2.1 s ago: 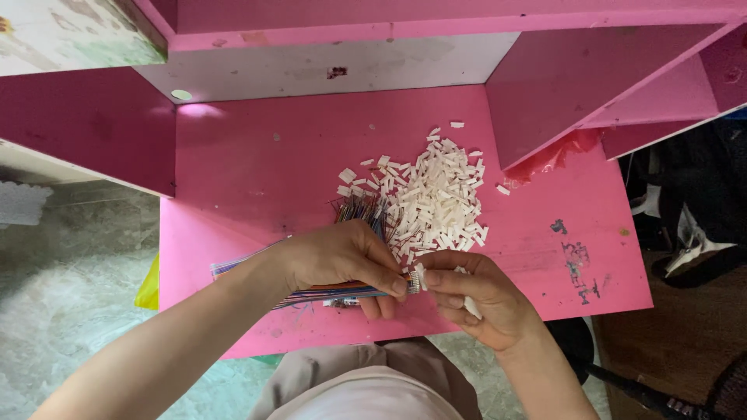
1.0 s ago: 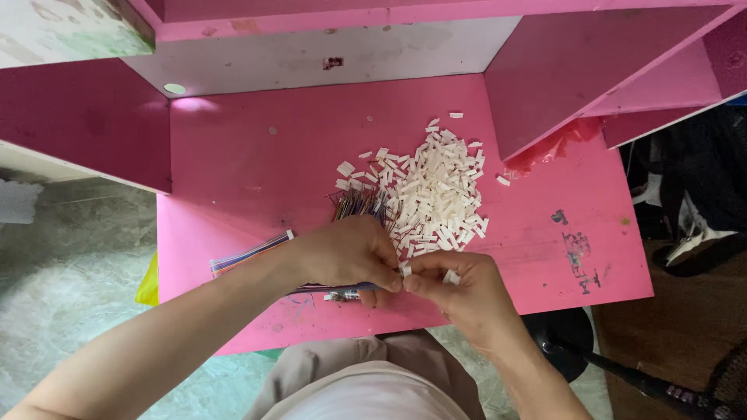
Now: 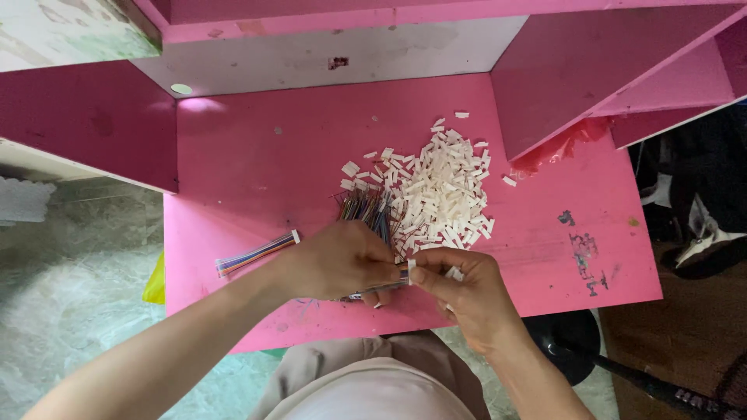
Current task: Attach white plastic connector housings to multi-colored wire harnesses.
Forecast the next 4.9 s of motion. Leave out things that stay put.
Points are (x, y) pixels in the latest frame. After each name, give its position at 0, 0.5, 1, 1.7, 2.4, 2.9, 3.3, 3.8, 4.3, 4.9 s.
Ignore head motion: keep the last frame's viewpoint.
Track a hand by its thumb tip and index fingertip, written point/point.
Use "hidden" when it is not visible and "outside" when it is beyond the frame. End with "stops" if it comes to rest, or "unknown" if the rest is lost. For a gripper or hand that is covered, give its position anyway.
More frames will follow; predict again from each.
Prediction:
multi-colored wire harness: (356, 292) (381, 266) (372, 262) (260, 243) (249, 249) stops
multi-colored wire harness: hidden hidden hidden hidden (376, 229) (376, 262) (374, 293) (376, 299) (374, 300) (349, 299)
handful of white connector housings: (454, 276) (448, 288) (452, 293) (453, 282) (412, 312) (425, 314) (445, 277) (452, 286) (455, 253) (428, 279)
white connector housing: (411, 272) (406, 266) (411, 259) (298, 232) (288, 238) stops
left hand: (392, 274)/(384, 296) (390, 278)/(379, 295) (390, 274)/(382, 289) (334, 248)/(323, 241) (376, 274)/(388, 281) (359, 207)/(378, 203) (405, 256)/(387, 279) (412, 264)/(389, 290) (411, 266)/(402, 286) (389, 276)/(391, 281)
right hand: (416, 277)/(415, 261) (414, 272)/(411, 255) (415, 257)/(414, 250) (434, 238)/(431, 255) (383, 286)/(381, 298) (394, 320)/(393, 332) (418, 237)/(410, 243) (424, 248)/(407, 236) (403, 244)/(399, 237) (414, 257)/(404, 246)

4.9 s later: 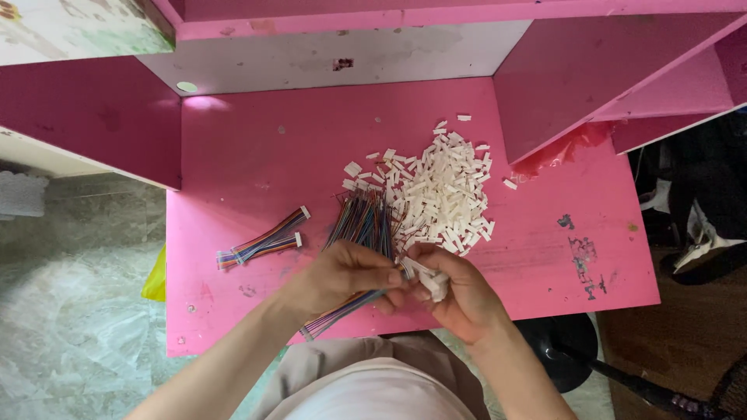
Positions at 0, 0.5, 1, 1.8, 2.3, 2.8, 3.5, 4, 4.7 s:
multi-colored wire harness: (356, 301) (355, 301) (356, 301) (343, 294) (346, 293) (347, 292) (366, 297) (363, 296) (398, 258)
handful of white connector housings: (435, 283) (438, 302) (450, 294) (460, 302) (461, 303) (460, 303) (453, 279) (456, 277) (454, 265)
white connector housing: (411, 265) (409, 271) (419, 281) (415, 283) (415, 282) (415, 283) (413, 285) (417, 277) (424, 259)
left hand: (397, 279)/(399, 284) (398, 284)/(406, 294) (403, 293)/(413, 298) (397, 294)/(400, 297) (394, 293)/(396, 299) (395, 294)/(397, 299) (395, 293)/(396, 296) (396, 281)/(401, 292) (400, 271)/(395, 282)
right hand: (422, 261)/(412, 249) (418, 284)/(403, 261) (427, 295)/(407, 261) (426, 287)/(415, 272) (425, 285)/(413, 271) (424, 288)/(413, 271) (417, 285)/(413, 273) (415, 281)/(414, 268) (421, 267)/(420, 255)

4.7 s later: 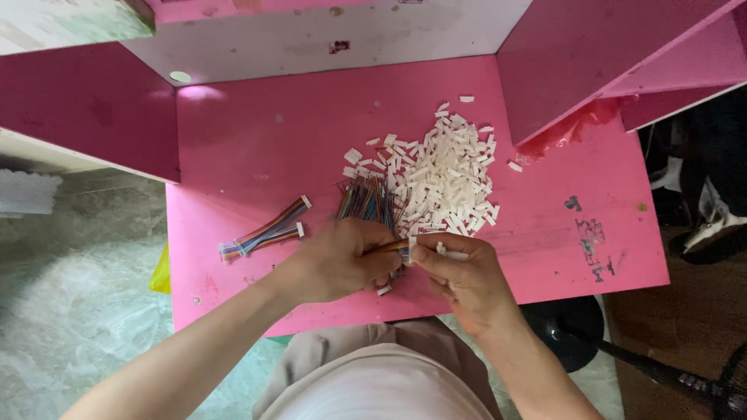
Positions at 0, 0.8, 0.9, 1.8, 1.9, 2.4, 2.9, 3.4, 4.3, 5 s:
multi-colored wire harness: (376, 250) (325, 252) (274, 239) (263, 232) stops
multi-colored wire harness: hidden hidden hidden (386, 231) (386, 229) (384, 226) (393, 282) (392, 298) (390, 298) (388, 303)
handful of white connector housings: (451, 254) (430, 254) (446, 276) (425, 302) (422, 305) (439, 289) (471, 272) (469, 273) stops
white connector housing: (413, 249) (366, 246) (316, 219) (301, 218) stops
left hand: (395, 262)/(390, 273) (356, 256)/(355, 261) (324, 230)/(322, 230) (376, 265)/(371, 278) (385, 264)/(380, 278) (393, 247)/(405, 249) (423, 246)/(421, 263) (427, 259)/(410, 282) (425, 257)/(394, 286) (427, 255)/(398, 286)
right hand: (417, 257)/(416, 244) (403, 261)/(403, 252) (425, 239)/(420, 240) (383, 274)/(385, 289) (398, 278)/(401, 289) (404, 292)/(397, 298) (451, 234)/(457, 267) (436, 231)/(425, 241) (441, 235)/(428, 237) (436, 233)/(428, 243)

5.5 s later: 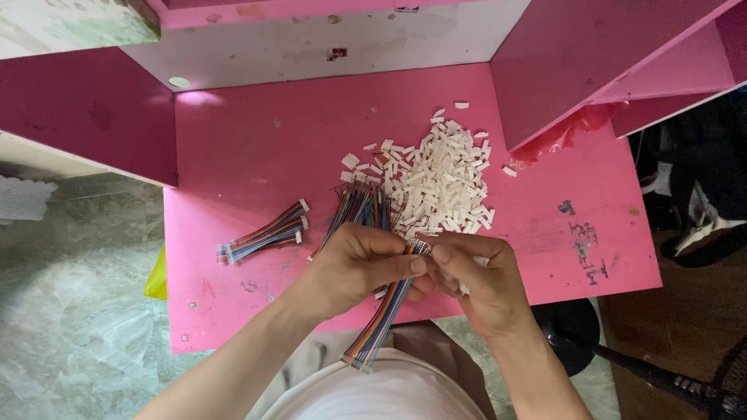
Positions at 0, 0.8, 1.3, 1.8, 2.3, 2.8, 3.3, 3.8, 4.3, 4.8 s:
multi-colored wire harness: (389, 306) (387, 307) (387, 302) (390, 296) (364, 293) (361, 295) (349, 298) (348, 296) (345, 291) (343, 291)
handful of white connector housings: (465, 286) (469, 260) (472, 254) (474, 253) (452, 276) (453, 290) (466, 297) (467, 297) (468, 297) (464, 281)
white connector housing: hidden hidden hidden hidden (414, 252) (419, 261) (421, 278) (422, 277) (420, 273) (416, 272)
left hand: (432, 263)/(403, 291) (425, 265)/(406, 283) (424, 261)/(415, 276) (433, 257)/(426, 277) (403, 264)/(408, 270) (406, 273)/(413, 274) (401, 289)/(406, 295) (403, 289)/(408, 295) (404, 282)/(406, 287) (401, 284)/(404, 286)
right hand: (440, 249)/(428, 245) (432, 240)/(424, 249) (427, 236)/(425, 247) (422, 236)/(421, 234) (441, 250)/(425, 234) (423, 275)/(415, 257) (432, 279)/(420, 266) (432, 279)/(421, 263) (431, 277)/(421, 262) (423, 278)/(419, 266)

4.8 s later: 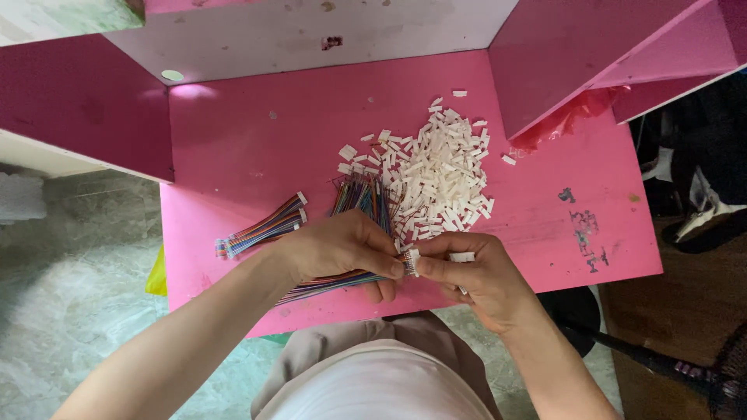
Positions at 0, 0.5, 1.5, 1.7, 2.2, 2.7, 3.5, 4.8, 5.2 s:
multi-colored wire harness: (341, 282) (346, 289) (375, 255) (375, 253) (372, 257) (351, 248) (259, 218) (252, 207) (252, 207)
multi-colored wire harness: hidden hidden hidden hidden hidden hidden hidden (380, 239) (383, 277)
handful of white connector housings: (462, 271) (458, 264) (460, 268) (455, 280) (459, 283) (460, 278) (457, 262) (429, 293) (464, 258)
white connector housing: (414, 262) (413, 263) (419, 251) (417, 250) (423, 249) (421, 243) (300, 204) (292, 197) (292, 197)
left hand: (398, 275)/(402, 276) (403, 275)/(400, 281) (399, 260)/(399, 280) (399, 262)/(391, 278) (410, 267)/(404, 240) (405, 259)/(393, 265) (305, 212)/(303, 206) (371, 195)/(387, 195) (419, 239)/(416, 242)
right hand: (421, 268)/(417, 257) (418, 268)/(417, 263) (422, 257)/(421, 247) (420, 257)/(418, 246) (424, 250)/(422, 240) (431, 246)/(422, 238) (449, 220)/(429, 230) (397, 298)/(390, 302) (440, 204)/(435, 239)

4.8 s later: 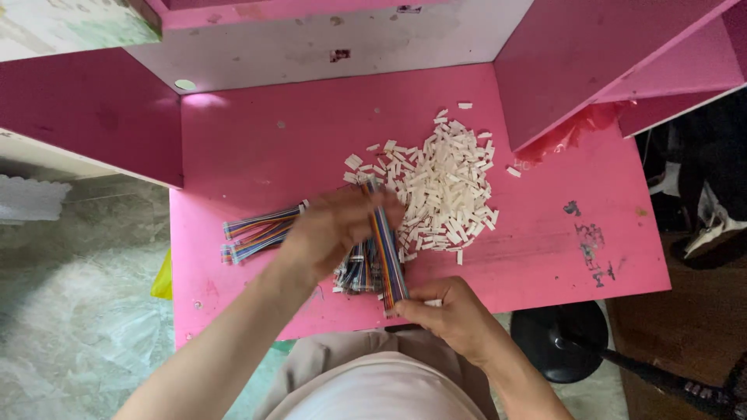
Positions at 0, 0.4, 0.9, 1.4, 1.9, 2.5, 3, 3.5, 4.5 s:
multi-colored wire harness: (385, 249) (387, 288) (379, 293) (378, 295) (380, 293) (367, 295) (369, 299) (369, 281) (359, 277)
handful of white connector housings: (433, 303) (469, 270) (458, 274) (449, 276) (449, 280) (457, 286) (458, 288) (454, 285) (437, 278)
left hand: (376, 205)/(392, 205) (423, 250)/(420, 253) (422, 257)/(413, 265) (421, 262)/(411, 272) (422, 262)/(415, 268) (419, 261)/(411, 270) (417, 261)/(409, 273) (407, 247)/(408, 256) (392, 245)/(398, 248)
right hand: (401, 307)/(394, 311) (445, 216)/(440, 250) (431, 222)/(433, 252) (431, 226)/(429, 243) (427, 232)/(425, 251) (431, 239)/(423, 249) (433, 246)/(418, 238) (437, 237)/(419, 231) (443, 243)/(434, 247)

